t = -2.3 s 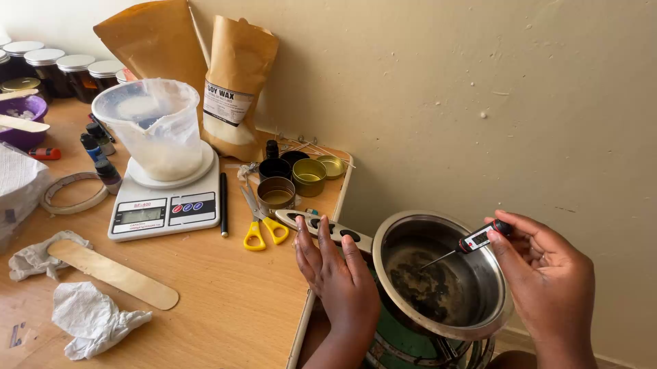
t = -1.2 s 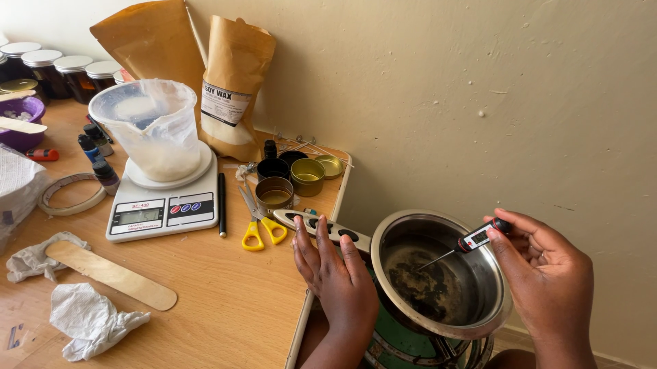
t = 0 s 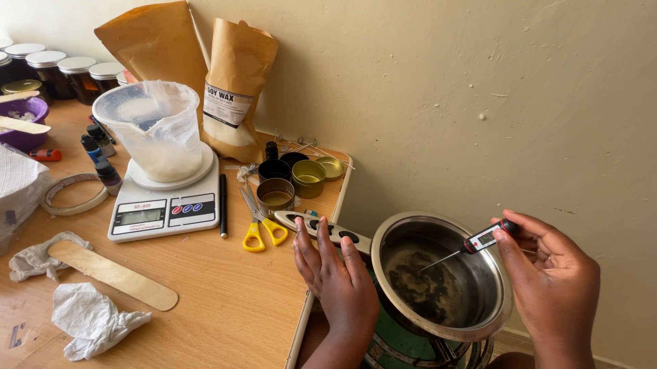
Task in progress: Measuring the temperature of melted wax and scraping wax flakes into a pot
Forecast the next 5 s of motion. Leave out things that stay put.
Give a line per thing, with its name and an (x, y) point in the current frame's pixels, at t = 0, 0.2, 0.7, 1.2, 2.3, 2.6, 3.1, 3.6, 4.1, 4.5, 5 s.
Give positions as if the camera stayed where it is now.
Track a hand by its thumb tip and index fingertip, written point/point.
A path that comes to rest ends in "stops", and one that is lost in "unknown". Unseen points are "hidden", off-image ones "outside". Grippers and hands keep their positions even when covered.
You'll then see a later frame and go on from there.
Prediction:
black digital probe thermometer: (479, 242) (484, 242) (512, 241) (513, 246) (497, 237) (493, 236) (492, 237) (489, 240) stops
right hand: (498, 234)/(506, 214) (506, 230)/(514, 212) (542, 225)/(554, 208) (540, 225)/(551, 208) (525, 226)/(534, 209) (519, 226)/(528, 209) (517, 225)/(527, 209) (517, 227)/(522, 210) stops

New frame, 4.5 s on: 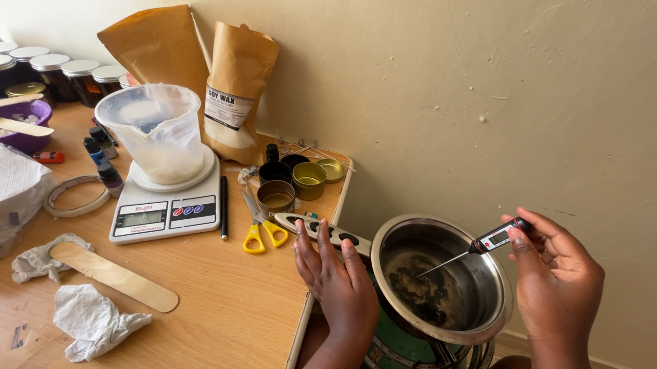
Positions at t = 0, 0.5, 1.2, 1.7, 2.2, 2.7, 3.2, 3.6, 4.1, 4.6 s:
black digital probe thermometer: (487, 243) (487, 243) (489, 243) (490, 243) (490, 243) (488, 243) (482, 241) (495, 258) (503, 250) (502, 247)
right hand: (516, 230)/(518, 211) (515, 230)/(519, 213) (517, 230)/(521, 212) (519, 230)/(523, 212) (518, 230)/(523, 214) (516, 230)/(522, 212) (511, 231)/(517, 212) (522, 232)/(525, 213) (532, 228)/(538, 212) (530, 228)/(535, 214)

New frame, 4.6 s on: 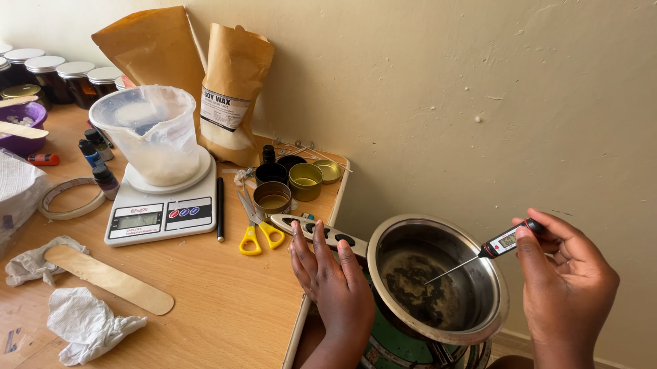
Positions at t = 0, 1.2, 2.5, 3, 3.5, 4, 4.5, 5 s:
black digital probe thermometer: (496, 247) (472, 242) (450, 238) (454, 238) (451, 237) stops
right hand: (523, 228)/(529, 213) (499, 230)/(503, 214) (474, 233)/(480, 215) (481, 233)/(486, 215) (478, 233)/(483, 215) stops

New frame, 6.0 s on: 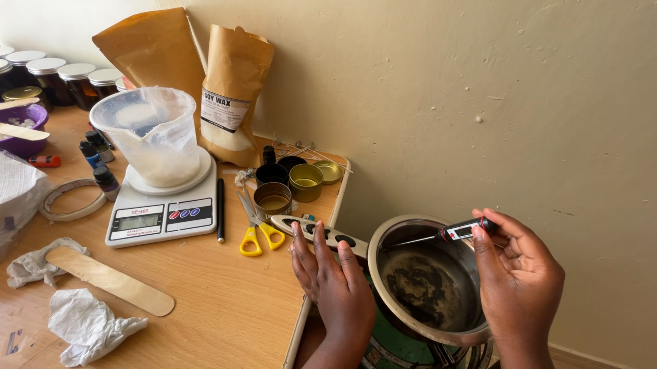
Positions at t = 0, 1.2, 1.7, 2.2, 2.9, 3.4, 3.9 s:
black digital probe thermometer: (455, 232) (476, 239) (473, 236) (480, 241) (489, 237) (488, 236) (479, 233)
right hand: (479, 231)/(484, 213) (507, 229)/(514, 212) (499, 230)/(505, 211) (505, 230)/(512, 213) (517, 229)/(522, 212) (514, 228)/(523, 211) (503, 227)/(511, 212)

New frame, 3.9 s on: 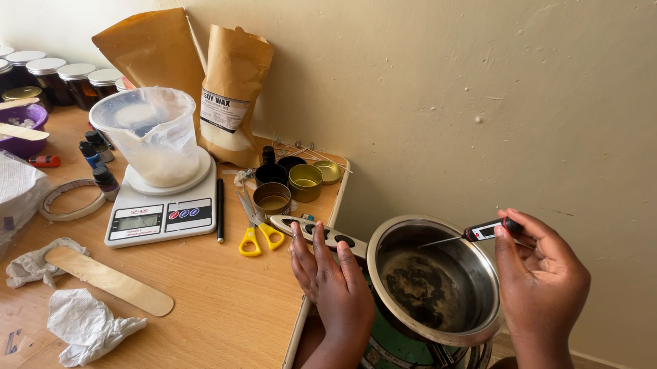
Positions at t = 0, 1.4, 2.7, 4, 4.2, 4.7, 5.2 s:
black digital probe thermometer: (478, 233) (529, 228) (556, 235) (521, 231) (524, 234) (501, 238) (529, 233)
right hand: (502, 227)/(510, 212) (573, 226)/(593, 214) (604, 238)/(626, 226) (560, 229)/(573, 217) (564, 232)/(576, 218) (530, 229)/(539, 215) (571, 231)/(590, 220)

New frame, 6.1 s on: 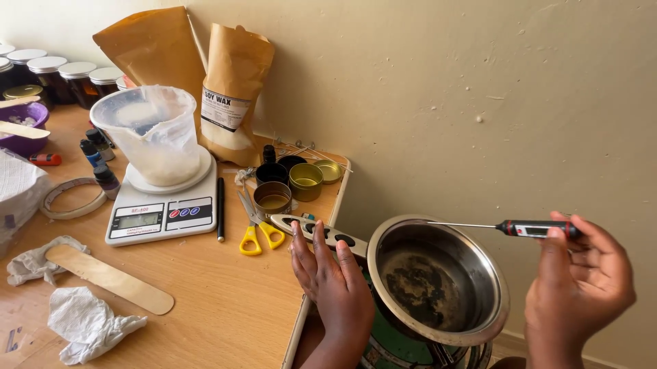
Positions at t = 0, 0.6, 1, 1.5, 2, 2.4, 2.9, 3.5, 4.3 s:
black digital probe thermometer: (518, 228) (498, 230) (467, 231) (473, 234) (462, 232) (514, 224) (516, 201) (440, 196) (445, 197)
right hand: (558, 227)/(576, 220) (528, 225)/(545, 213) (496, 227)/(500, 215) (503, 229)/(511, 218) (487, 228)/(493, 218) (563, 223)/(582, 219) (552, 205)/(585, 186) (455, 183)/(452, 162) (465, 182)/(462, 165)

